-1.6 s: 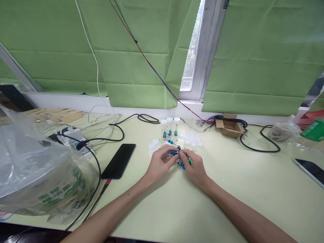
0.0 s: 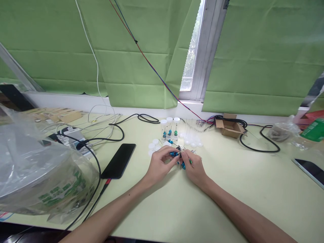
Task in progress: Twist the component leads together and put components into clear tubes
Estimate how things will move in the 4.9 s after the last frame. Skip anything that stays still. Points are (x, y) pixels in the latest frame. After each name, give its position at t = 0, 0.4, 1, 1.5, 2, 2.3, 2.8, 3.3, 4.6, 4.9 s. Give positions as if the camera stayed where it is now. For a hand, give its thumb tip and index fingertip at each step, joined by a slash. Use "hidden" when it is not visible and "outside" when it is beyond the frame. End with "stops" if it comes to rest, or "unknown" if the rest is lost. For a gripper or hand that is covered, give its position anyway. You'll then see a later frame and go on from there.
left hand: (179, 157)/(180, 153) (178, 155)/(178, 151) (179, 157)/(181, 153) (178, 154)/(178, 151) (178, 155)/(179, 152) (179, 156)/(181, 153) (177, 153)/(177, 150) (172, 147)/(176, 150) stops
right hand: (183, 152)/(181, 163) (181, 155)/(178, 152) (183, 152)/(182, 164) (181, 154)/(178, 154) (181, 153)/(179, 158) (182, 152)/(182, 164) (179, 155)/(176, 152) (180, 154)/(178, 152) (179, 155)/(177, 153) (180, 153)/(179, 162)

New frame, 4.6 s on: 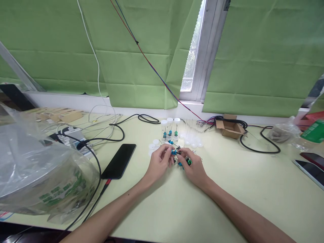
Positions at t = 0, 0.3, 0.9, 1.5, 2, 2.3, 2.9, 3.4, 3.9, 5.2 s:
right hand: (179, 156)/(178, 153) (180, 154)/(180, 163) (178, 157)/(178, 152) (180, 155)/(179, 163) (178, 157)/(178, 152) (179, 157)/(178, 154) (180, 154)/(179, 162) (178, 156)/(178, 152) (180, 155)/(178, 158) (179, 156)/(178, 152)

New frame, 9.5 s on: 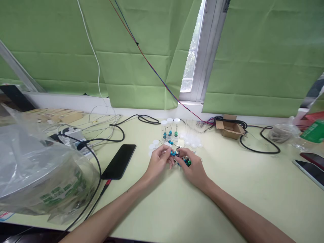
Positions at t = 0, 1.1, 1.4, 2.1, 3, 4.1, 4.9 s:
right hand: (178, 157)/(177, 153) (178, 157)/(177, 154) (178, 157)/(177, 154) (180, 154)/(179, 162) (179, 155)/(178, 160) (177, 157)/(177, 158) (178, 157)/(177, 155)

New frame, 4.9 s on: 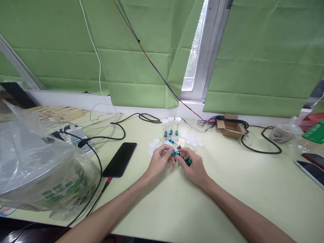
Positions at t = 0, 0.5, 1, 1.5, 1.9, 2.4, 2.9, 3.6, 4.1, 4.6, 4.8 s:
right hand: (179, 156)/(178, 154) (179, 155)/(178, 158) (180, 154)/(179, 161) (178, 157)/(177, 154) (179, 155)/(178, 160) (180, 154)/(182, 164) (178, 156)/(177, 152) (179, 155)/(177, 159) (179, 155)/(177, 153) (178, 156)/(177, 154) (179, 155)/(177, 157)

